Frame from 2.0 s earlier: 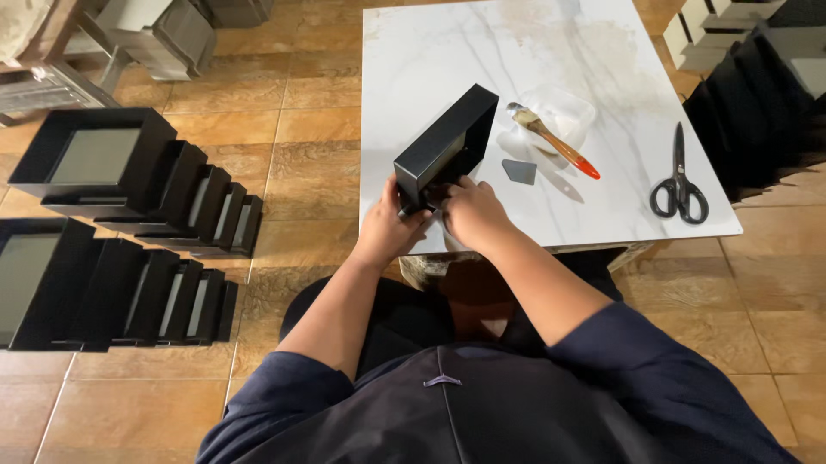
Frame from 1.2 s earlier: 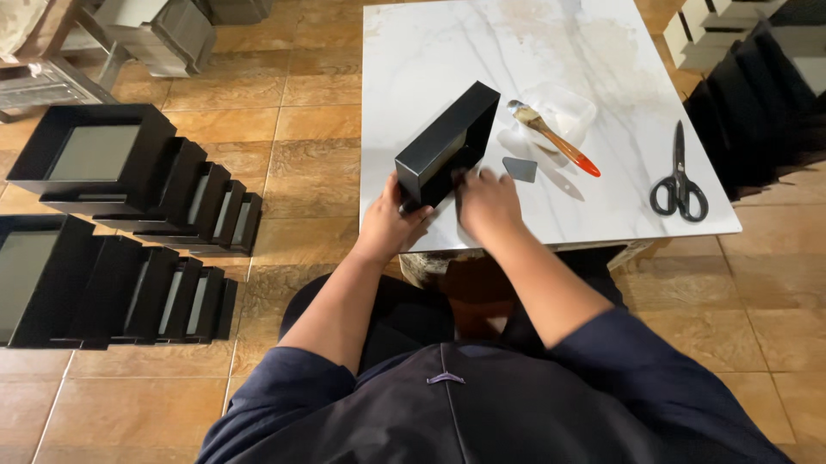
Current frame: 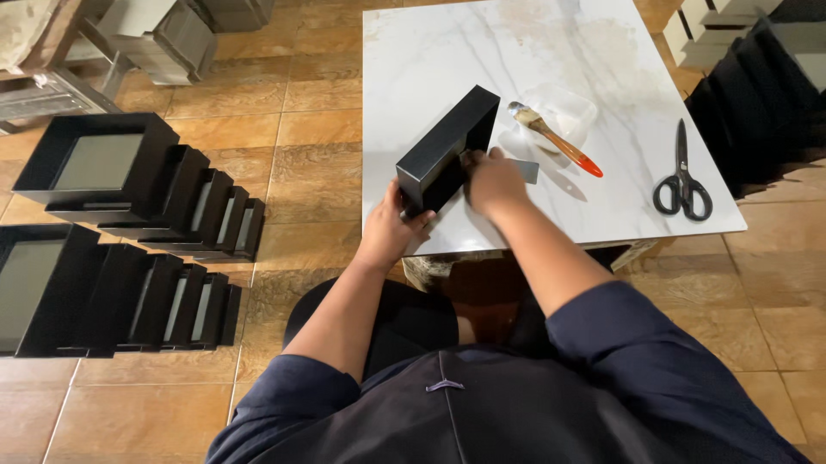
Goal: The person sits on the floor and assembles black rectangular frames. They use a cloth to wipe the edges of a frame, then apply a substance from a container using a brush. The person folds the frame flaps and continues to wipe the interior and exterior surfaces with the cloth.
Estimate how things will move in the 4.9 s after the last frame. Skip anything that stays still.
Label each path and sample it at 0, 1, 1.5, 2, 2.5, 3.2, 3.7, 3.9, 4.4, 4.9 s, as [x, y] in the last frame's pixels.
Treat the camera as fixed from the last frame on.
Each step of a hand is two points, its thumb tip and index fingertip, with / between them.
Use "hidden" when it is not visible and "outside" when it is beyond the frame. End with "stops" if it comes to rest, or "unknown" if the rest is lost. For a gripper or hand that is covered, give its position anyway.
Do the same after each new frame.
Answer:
crumpled gray cloth: [470, 160] [552, 180] stops
small gray plastic scraper: [524, 171] [524, 171] [497, 188] [445, 203] hidden hidden [469, 159] [443, 195] [458, 180] [474, 164]
right hand: [470, 185]/[475, 173] [541, 196]/[539, 198] [458, 225]/[484, 199] [453, 211]/[451, 211] [464, 193]/[469, 198] [462, 196]/[466, 194] [466, 165]/[474, 164] [455, 213]/[457, 205] [460, 205]/[465, 207] [474, 176]/[481, 174]

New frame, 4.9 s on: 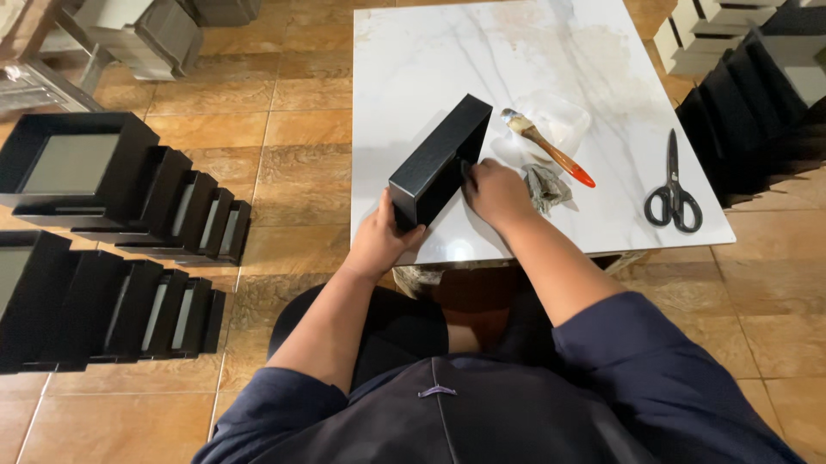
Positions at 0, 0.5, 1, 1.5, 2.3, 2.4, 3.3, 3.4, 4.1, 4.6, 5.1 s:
small gray plastic scraper: [466, 171] hidden hidden hidden [482, 185] [478, 189] [434, 222] [459, 181] hidden hidden hidden
left hand: [422, 231]/[386, 187] [422, 230]/[385, 185] [423, 231]/[385, 186] [422, 231]/[386, 187] [424, 229]/[388, 187] [426, 231]/[389, 187] [428, 231]/[389, 186] [425, 230]/[387, 186] [417, 206]/[394, 171] [408, 165]/[435, 145] [390, 193]/[418, 171]
right hand: [466, 183]/[473, 181] [452, 217]/[456, 215] [458, 178]/[463, 176] [465, 169]/[467, 166] [485, 187]/[490, 183] [460, 215]/[460, 219] [441, 238]/[452, 241] [467, 206]/[469, 214] [450, 188]/[450, 184] [444, 206]/[443, 209] [455, 189]/[461, 197]

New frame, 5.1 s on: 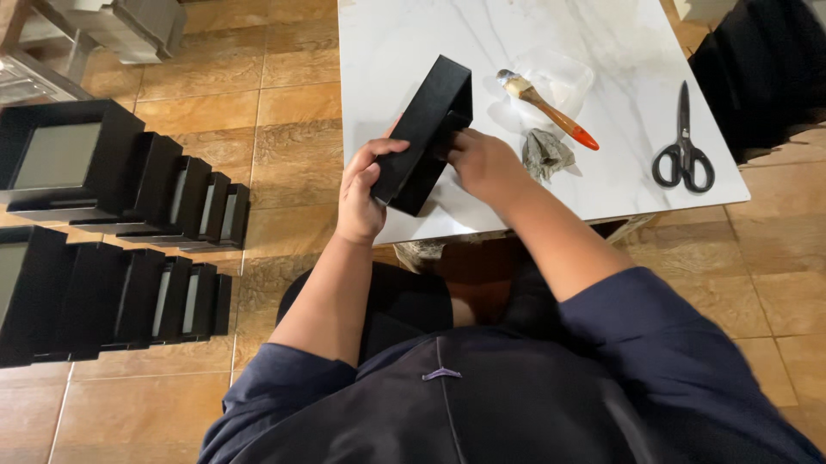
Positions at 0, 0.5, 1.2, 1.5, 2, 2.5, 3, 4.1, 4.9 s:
black shallow box frame: [425, 134] [416, 145] [412, 151] [409, 152] [409, 153] [410, 151] [412, 147] [433, 133] [431, 129]
left hand: [376, 170]/[405, 144] [360, 190]/[389, 165] [358, 196]/[388, 173] [357, 199]/[387, 175] [359, 201]/[389, 175] [359, 195]/[389, 173] [361, 186]/[391, 163] [394, 140]/[425, 118] [393, 137]/[424, 115]
right hand: [450, 161]/[457, 168] [417, 218]/[421, 219] [420, 215]/[427, 224] [417, 216]/[430, 226] [410, 220]/[421, 227] [431, 196]/[436, 207] [442, 177]/[447, 180] [453, 145]/[461, 144] [447, 152]/[458, 151]

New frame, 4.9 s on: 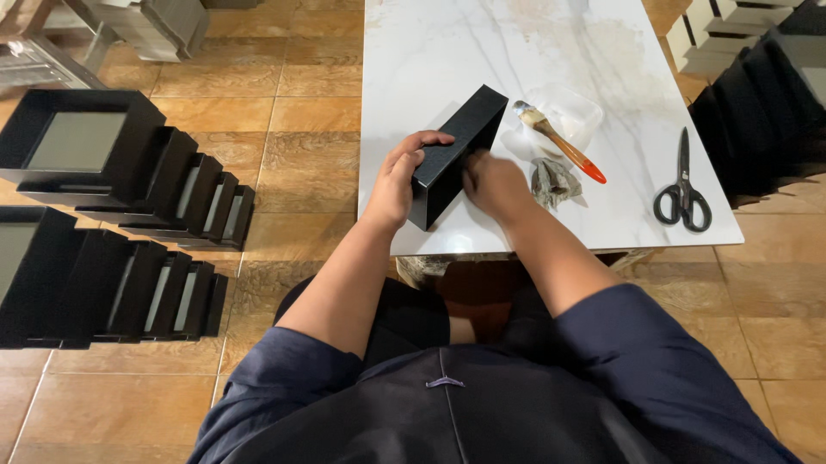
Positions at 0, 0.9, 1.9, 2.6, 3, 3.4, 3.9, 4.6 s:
small gray plastic scraper: hidden [490, 150] [464, 166] [470, 172] hidden hidden hidden hidden
right hand: [462, 174]/[472, 175] [486, 150]/[495, 155] [473, 186]/[480, 186] [472, 193]/[483, 189] [466, 195]/[469, 192] [439, 224]/[440, 220] [459, 184]/[463, 179] [461, 187]/[463, 181]

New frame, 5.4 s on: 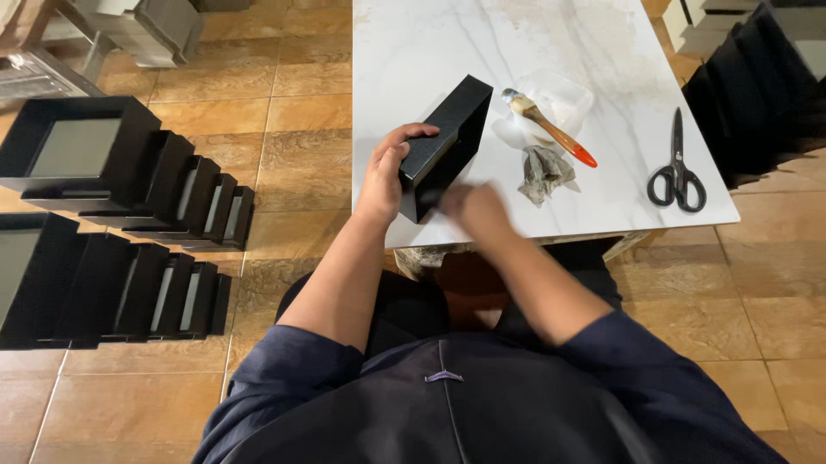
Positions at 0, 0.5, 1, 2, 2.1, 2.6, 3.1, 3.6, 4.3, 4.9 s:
crumpled gray cloth: [546, 173] [546, 173] [546, 173] [546, 173] [546, 173] [546, 173] [546, 173] [546, 173] [430, 188] [463, 169]
small gray plastic scraper: [431, 198] [428, 205] [460, 167] hidden hidden hidden [424, 212] [442, 221] [492, 206] [492, 206]
right hand: [442, 201]/[441, 198] [428, 213]/[430, 206] [455, 186]/[464, 169] [436, 210]/[438, 209] [428, 212]/[432, 209] [455, 181]/[457, 181] [432, 230]/[432, 230] [448, 244]/[459, 240] [424, 224]/[419, 220] [462, 178]/[473, 168]

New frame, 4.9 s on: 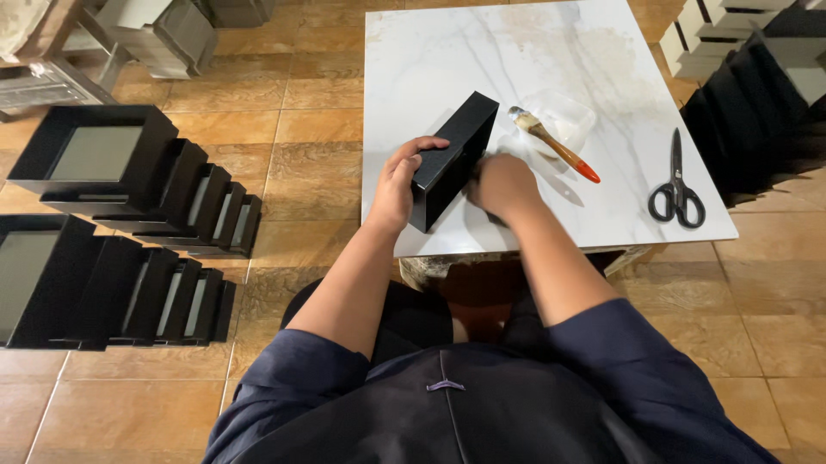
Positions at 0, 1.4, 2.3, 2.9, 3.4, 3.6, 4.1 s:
black shallow box frame: [452, 159] [447, 159] [334, 164] [14, 136] [55, 128] [55, 128] [40, 166]
crumpled gray cloth: [475, 178] [449, 197] [500, 200] [490, 190] [491, 196] [488, 193] [479, 180]
left hand: [418, 158]/[446, 140] [441, 176]/[437, 140] [286, 182]/[282, 192] outside [15, 142]/outside [33, 147]/outside [24, 181]/outside
right hand: [471, 188]/[481, 178] [443, 232]/[438, 226] [499, 207]/[490, 197] [511, 200]/[495, 187] [507, 208]/[494, 194] [506, 206]/[494, 193] [487, 191]/[476, 179]

